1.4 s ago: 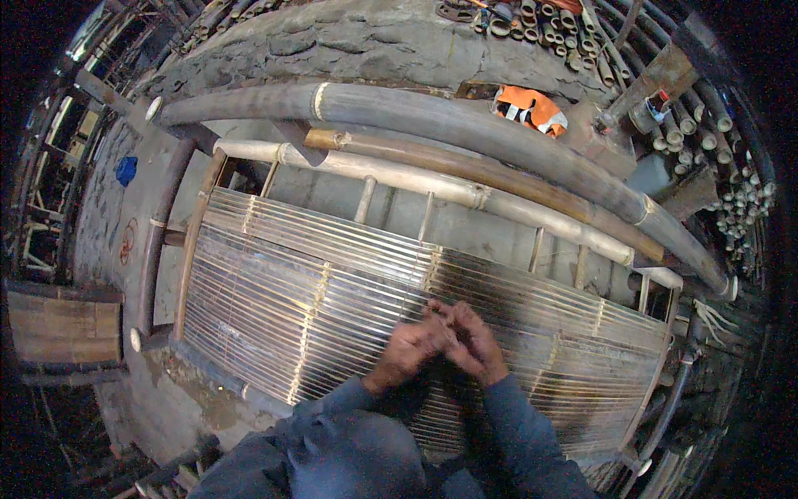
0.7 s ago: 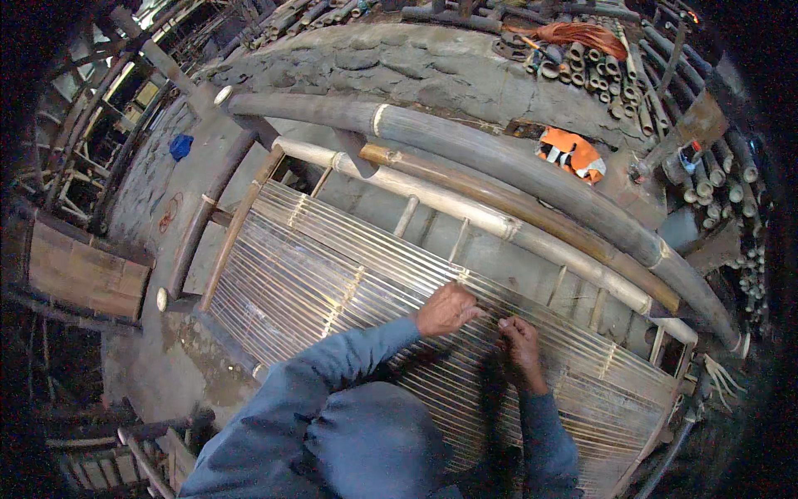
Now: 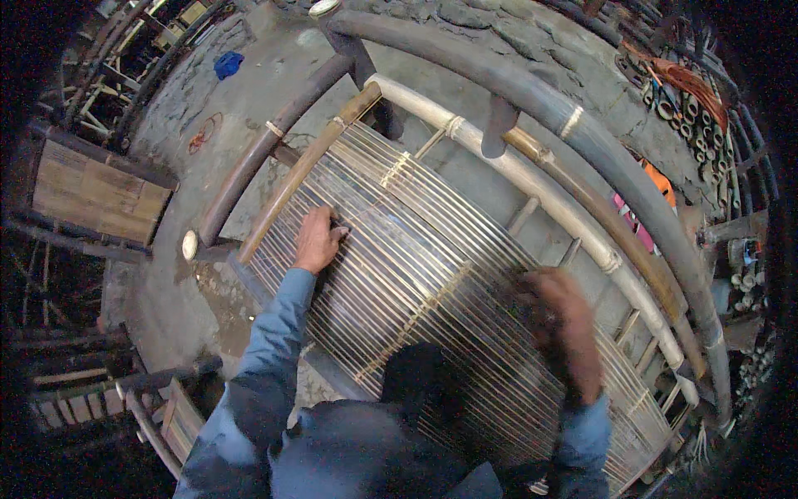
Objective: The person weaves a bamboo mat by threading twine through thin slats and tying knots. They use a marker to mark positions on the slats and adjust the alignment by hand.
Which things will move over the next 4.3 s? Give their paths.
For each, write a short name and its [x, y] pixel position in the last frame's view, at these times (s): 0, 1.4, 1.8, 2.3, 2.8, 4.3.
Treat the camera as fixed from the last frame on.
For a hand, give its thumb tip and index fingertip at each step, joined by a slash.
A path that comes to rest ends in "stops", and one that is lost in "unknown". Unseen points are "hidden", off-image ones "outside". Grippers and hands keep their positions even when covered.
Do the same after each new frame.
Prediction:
thin brown twine strand: [345, 228] [413, 221] [454, 217] [446, 174] [437, 162] [426, 219]
left hand: [340, 230]/[332, 221] [405, 233]/[404, 240] [448, 207]/[432, 209] [406, 156]/[403, 143] [420, 156]/[423, 152] [409, 175]/[424, 180]
right hand: [525, 301]/[530, 280] [424, 198]/[414, 202] [470, 234]/[461, 235] [551, 219]/[547, 224] [448, 170]/[450, 163] [437, 311]/[429, 292]

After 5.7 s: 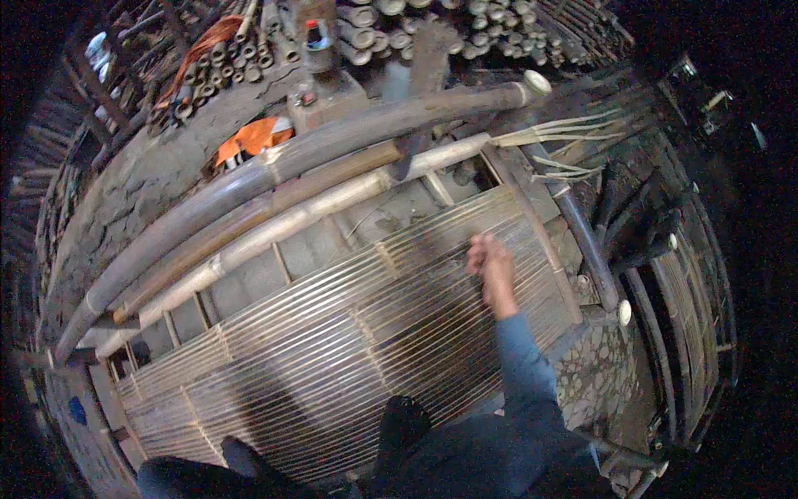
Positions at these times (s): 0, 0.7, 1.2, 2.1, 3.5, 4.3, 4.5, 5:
long thin bamboo slat: hidden [550, 203] [340, 305] [267, 342] [307, 277] stops
left hand: [231, 462]/[235, 463] [251, 353]/[252, 341] [302, 300]/[330, 299] [149, 362]/[156, 362] [199, 334]/[190, 338] [191, 339]/[181, 345] [195, 336]/[186, 343] [199, 331]/[198, 309]
right hand: [486, 236]/[472, 242] [559, 195]/[554, 202] [366, 294]/[360, 288] [390, 282]/[385, 286] [449, 206]/[459, 190] [449, 210]/[460, 195] [450, 210]/[460, 194] [487, 223]/[497, 214]

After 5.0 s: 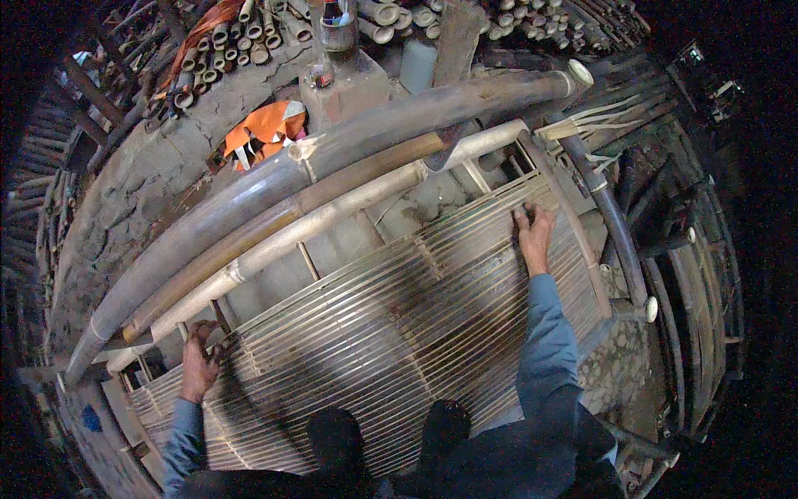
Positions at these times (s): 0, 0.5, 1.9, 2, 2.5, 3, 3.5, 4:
thin brown twine strand: hidden [504, 216] [492, 212] [490, 210] [504, 213] [520, 197] [485, 187] [482, 186]
left hand: [217, 348]/[213, 324] [448, 252]/[453, 229] [479, 230]/[479, 198] [477, 230]/[476, 197] [479, 207]/[471, 201] [481, 199]/[473, 201] [476, 196]/[463, 193] [470, 193]/[462, 190]
right hand: [519, 213]/[529, 203] [509, 213]/[511, 210] [506, 214]/[508, 201] [503, 212]/[504, 200] [520, 218]/[521, 221] [583, 187]/[576, 189] [492, 175]/[492, 168] [496, 166]/[487, 163]

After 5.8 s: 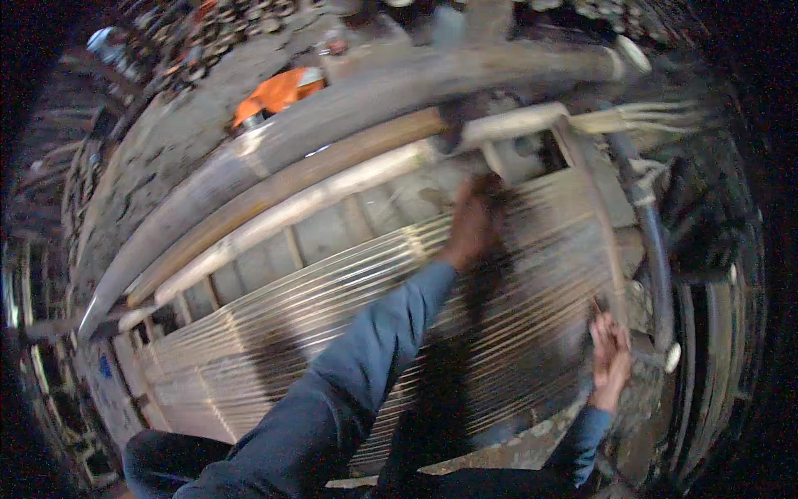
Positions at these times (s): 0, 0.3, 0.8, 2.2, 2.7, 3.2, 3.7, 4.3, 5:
thin brown twine strand: hidden hidden [313, 277] [305, 259] [312, 271] [309, 266] [303, 267] [284, 265] [342, 301]
left hand: [497, 212]/[491, 183] [412, 346]/[408, 329] [290, 272]/[288, 268] [294, 261]/[299, 257] [300, 261]/[304, 262] [305, 268]/[304, 266] [255, 248]/[260, 250] [217, 272]/[221, 270] [309, 282]/[285, 262]
right hand: [624, 335]/[618, 330] [578, 352]/[587, 342] [339, 281]/[342, 275] [309, 242]/[309, 233] [324, 277]/[322, 255] [316, 281]/[306, 245] [350, 257]/[349, 228] [312, 255]/[324, 245] [387, 307]/[389, 312]

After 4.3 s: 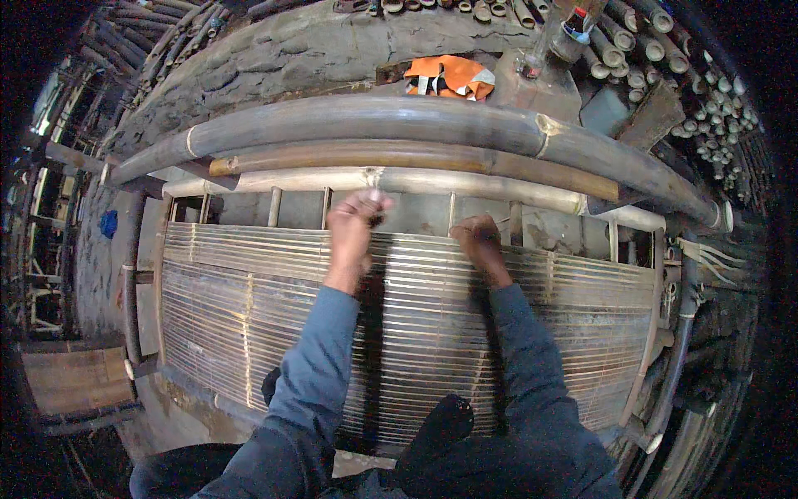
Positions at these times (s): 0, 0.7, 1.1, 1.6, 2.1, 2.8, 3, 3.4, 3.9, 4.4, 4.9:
thin brown twine strand: [430, 226] [507, 286] [500, 311] [482, 335] [349, 239] [349, 239] [347, 239] [358, 233] [348, 255] [352, 296] [352, 280]
left hand: [376, 194]/[381, 194] [446, 254]/[431, 223] [315, 235]/[321, 217] [311, 247]/[317, 235] [333, 226]/[331, 228] [333, 226]/[333, 229] [331, 226]/[332, 226] [331, 224]/[337, 220] [318, 220]/[324, 218] [345, 302]/[353, 305] [339, 282]/[345, 286]
right hand: [447, 231]/[456, 228] [548, 307]/[540, 312] [548, 346]/[533, 350] [587, 405]/[597, 398] [355, 251]/[361, 247] [363, 256]/[362, 246] [362, 249]/[366, 241] [384, 235]/[387, 239] [373, 286]/[378, 285] [355, 293]/[357, 298] [365, 275]/[374, 272]

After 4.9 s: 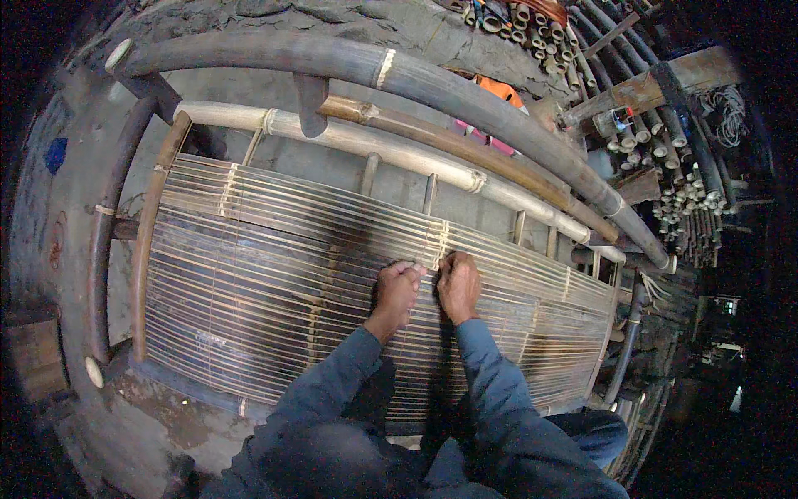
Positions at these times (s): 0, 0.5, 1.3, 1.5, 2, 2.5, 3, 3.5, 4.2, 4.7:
thin brown twine strand: [431, 266] [416, 284] [455, 219] [442, 210] [423, 216] [422, 200] [472, 247] hidden hidden hidden
thin brown twine strand: hidden hidden hidden hidden hidden hidden hidden [252, 224] [297, 251] [274, 165]
left hand: [419, 267]/[423, 272] [414, 268]/[419, 268] [421, 207]/[418, 200] [410, 212]/[407, 209] [406, 204]/[404, 201] [417, 196]/[419, 194] [464, 254]/[458, 250] [260, 226]/[248, 219] [313, 287]/[314, 286] [240, 164]/[230, 164]
right hand: [445, 263]/[454, 261] [433, 291]/[424, 296] [524, 222]/[515, 223] [472, 211]/[469, 199] [430, 214]/[427, 204] [430, 210]/[430, 186] [502, 246]/[499, 241] [520, 259]/[518, 256] [289, 197]/[282, 206] [318, 137]/[308, 141]

